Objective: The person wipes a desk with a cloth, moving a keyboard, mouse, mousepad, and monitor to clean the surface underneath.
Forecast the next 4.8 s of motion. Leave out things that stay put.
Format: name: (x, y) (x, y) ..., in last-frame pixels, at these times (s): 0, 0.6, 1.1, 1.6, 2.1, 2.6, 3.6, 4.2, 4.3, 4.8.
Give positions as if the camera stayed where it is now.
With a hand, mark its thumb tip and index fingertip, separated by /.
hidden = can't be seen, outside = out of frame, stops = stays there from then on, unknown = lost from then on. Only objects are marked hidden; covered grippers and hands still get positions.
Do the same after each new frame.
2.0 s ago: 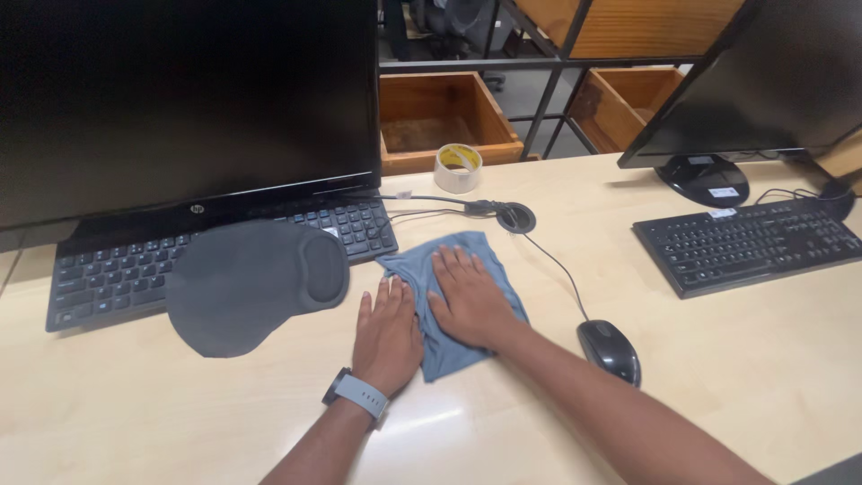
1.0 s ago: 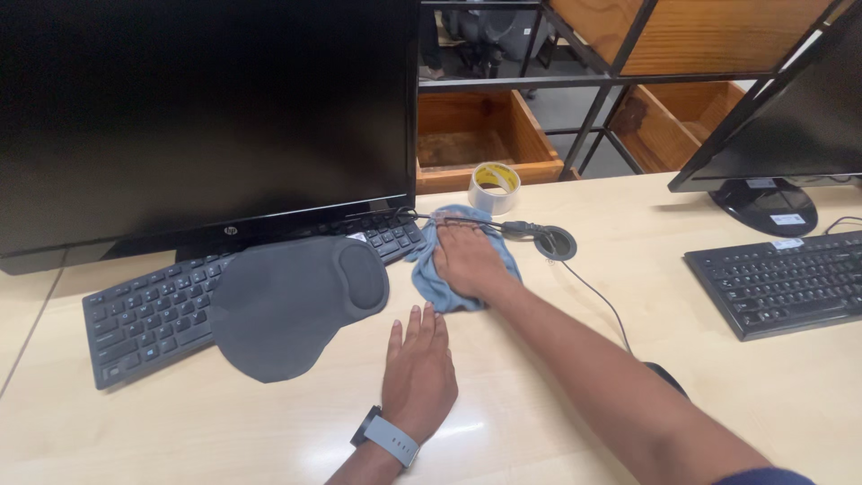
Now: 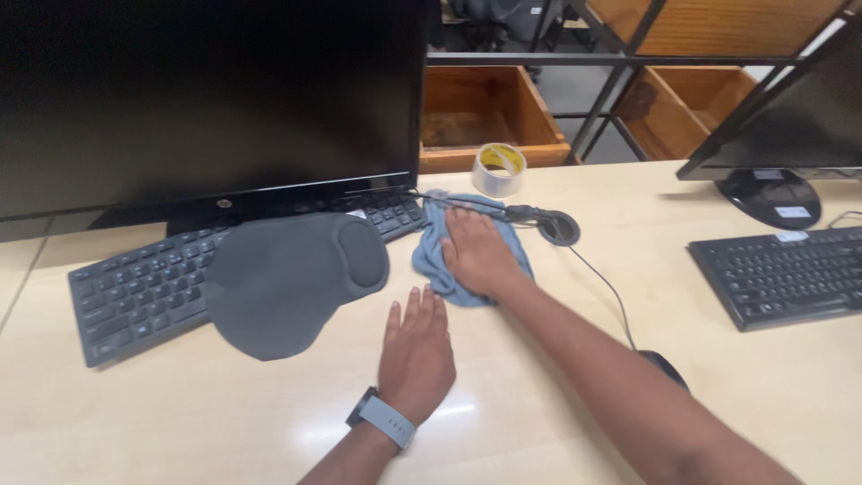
blue cleaning cloth: (470, 251) (466, 247) (471, 277) (547, 469) (534, 415) outside (490, 337) (490, 345) (491, 371) (487, 454)
left hand: (443, 333)/(437, 297) (442, 334)/(436, 300) (440, 334)/(434, 301) (441, 337)/(434, 300) (429, 332)/(428, 300) (426, 331)/(428, 305) (419, 327)/(427, 301) (419, 323)/(426, 300) (420, 320)/(426, 302) (333, 379)/(340, 353)
right hand: (446, 244)/(452, 213) (443, 237)/(449, 208) (452, 273)/(459, 237) (513, 476)/(520, 406) (509, 420)/(512, 354) outside/(542, 436) (449, 334)/(461, 283) (448, 339)/(463, 289) (447, 361)/(466, 309) (446, 440)/(474, 377)

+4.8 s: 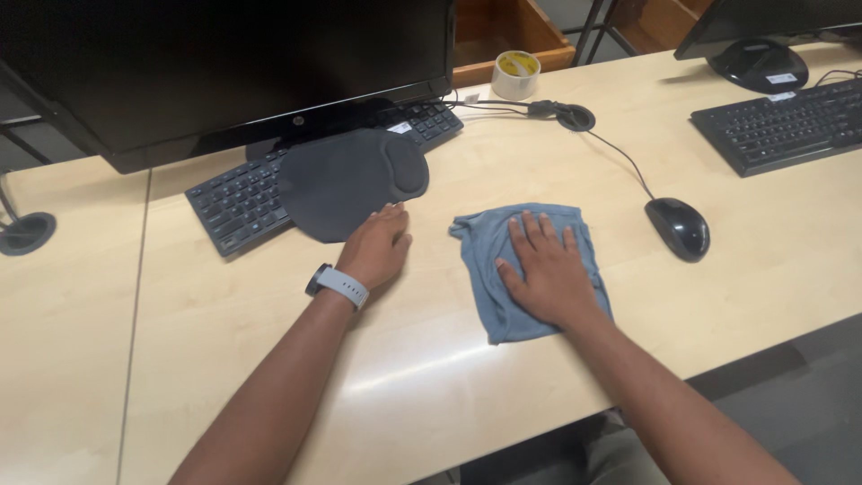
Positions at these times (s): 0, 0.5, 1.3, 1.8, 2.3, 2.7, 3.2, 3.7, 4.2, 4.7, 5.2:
blue cleaning cloth: (533, 271) (534, 265) (330, 322) (188, 345) (184, 462) (312, 396) (453, 244) (526, 219) (578, 299) (444, 395) (287, 412)
left hand: (406, 236)/(407, 219) (267, 276)/(257, 245) (151, 295)/(165, 266) (132, 283)/(139, 262) (152, 288)/(155, 261) (161, 292)/(163, 264) (171, 291)/(156, 258) (174, 293)/(159, 261) (174, 289)/(161, 259) stops
right hand: (501, 264)/(516, 220) (501, 259)/(515, 215) (291, 328)/(312, 270) (129, 362)/(141, 294) outside/(145, 420) (285, 414)/(282, 345) (426, 242)/(438, 199) (499, 216)/(518, 181) (545, 293)/(574, 256) (415, 407)/(434, 343) (251, 425)/(267, 350)

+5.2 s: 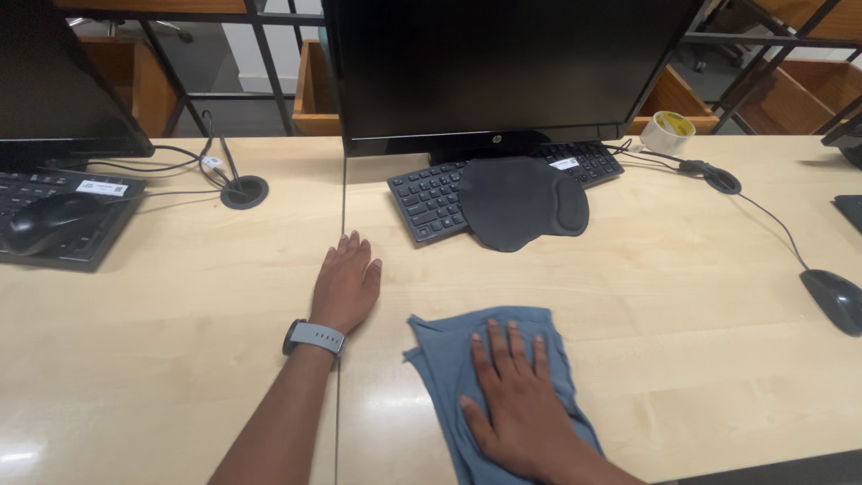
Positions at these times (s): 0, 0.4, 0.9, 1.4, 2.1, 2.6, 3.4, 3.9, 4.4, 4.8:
blue cleaning cloth: (501, 396) (460, 352) (463, 411) (481, 426) (485, 408) (534, 437) (749, 344) (673, 284) (778, 378) (696, 336)
dark mousepad with wrist rest: (521, 201) (521, 201) (521, 201) (521, 201) (520, 205) (694, 255) (692, 168) (674, 143) (676, 141) (742, 163)
left hand: (376, 263)/(366, 243) (376, 264)/(365, 243) (378, 262)/(367, 241) (523, 278)/(511, 266) (597, 209)/(586, 209) (744, 256)/(736, 250) (688, 112)/(691, 107) (671, 85)/(673, 86) (677, 91)/(679, 95) (726, 150)/(761, 131)
right hand: (465, 402)/(481, 336) (425, 354)/(439, 296) (430, 417)/(443, 351) (431, 449)/(448, 374) (457, 428)/(455, 395) (496, 437)/(496, 394) (726, 330)/(749, 293) (651, 276)/(667, 239) (752, 366)/(764, 321) (668, 329)/(683, 282)

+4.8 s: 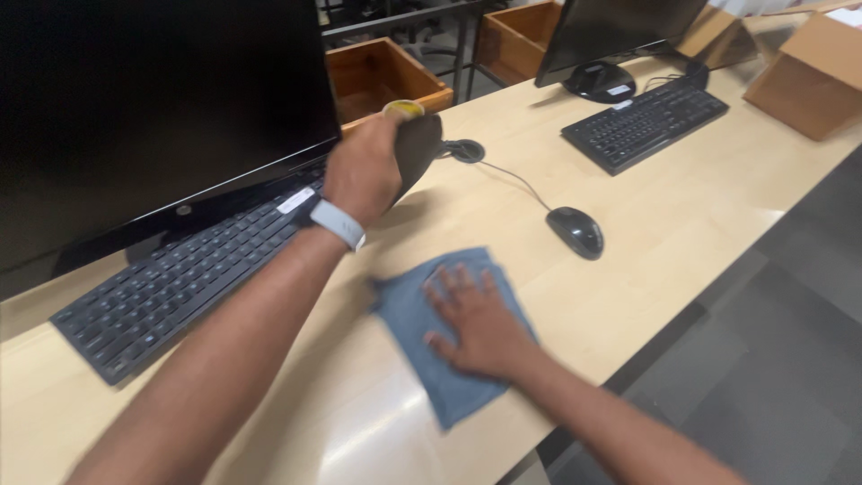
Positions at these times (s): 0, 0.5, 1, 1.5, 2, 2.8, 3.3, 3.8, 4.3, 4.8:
blue cleaning cloth: (455, 333) (465, 415) (498, 395) (592, 338) (522, 220) (546, 250) (493, 193) (495, 195) (534, 260) (574, 326)
dark mousepad with wrist rest: (407, 155) (440, 281) (453, 275) stops
black wired mouse: (575, 232) (575, 232) (579, 243) (532, 156) (487, 132) (478, 129) (469, 134) (473, 139) (483, 146) (488, 158)
left hand: (384, 148)/(404, 119) (476, 329)/(476, 317) (577, 242)/(596, 228) (533, 186)/(539, 144) (485, 161)/(491, 117) (476, 159)/(475, 116) (464, 162)/(466, 122) (466, 165)/(470, 125) (474, 171)/(481, 133) (480, 183)/(489, 146)
right hand: (428, 339)/(428, 282) (454, 454)/(446, 386) (466, 426)/(451, 393) (584, 340)/(591, 292) (501, 216)/(512, 185) (529, 246)/(530, 212) (470, 189)/(479, 160) (469, 188)/(482, 162) (512, 260)/(519, 222) (565, 330)/(567, 284)

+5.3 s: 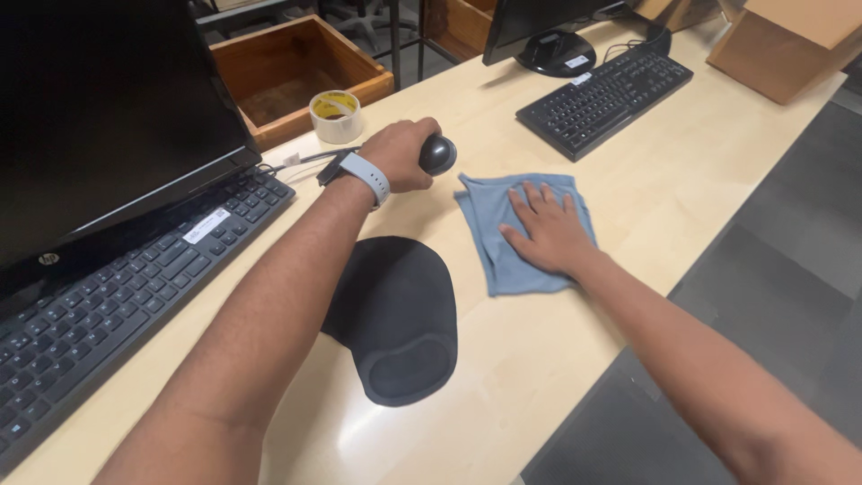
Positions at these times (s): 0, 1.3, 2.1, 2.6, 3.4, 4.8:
blue cleaning cloth: (527, 232) (565, 324) (555, 374) (557, 373) (531, 366) (342, 186)
dark mousepad with wrist rest: (395, 315) (395, 315) (395, 315) (395, 315) (271, 310) (189, 406)
black wired mouse: (434, 154) (465, 172) (530, 217) (518, 209) stops
left hand: (425, 182)/(433, 138) (448, 190)/(467, 157) (523, 220)/(534, 211) (459, 344)/(431, 291) (251, 316)/(245, 286) (161, 415)/(168, 388)
right hand: (505, 229)/(516, 189) (548, 327)/(548, 275) (557, 403)/(550, 341) (553, 388)/(552, 327) (499, 366)/(502, 305) (313, 178)/(312, 151)

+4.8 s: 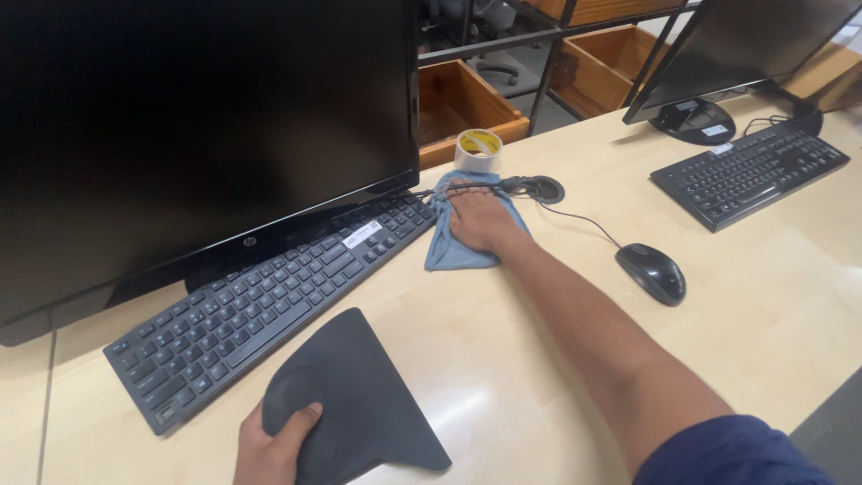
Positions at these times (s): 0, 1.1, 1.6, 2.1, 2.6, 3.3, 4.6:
blue cleaning cloth: (474, 224) (602, 404) (608, 437) (552, 298) (553, 248) (552, 257) (618, 397)
dark mousepad with wrist rest: (347, 404) (405, 420) (401, 417) (395, 415) stops
left hand: (314, 406)/(314, 381) (386, 379)/(390, 363) stops
right hand: (452, 212)/(452, 187) (572, 399)/(574, 341) (576, 430)/(578, 364) (528, 294)/(544, 251) (528, 232)/(562, 208) (526, 246)/(555, 221) (591, 390)/(596, 335)

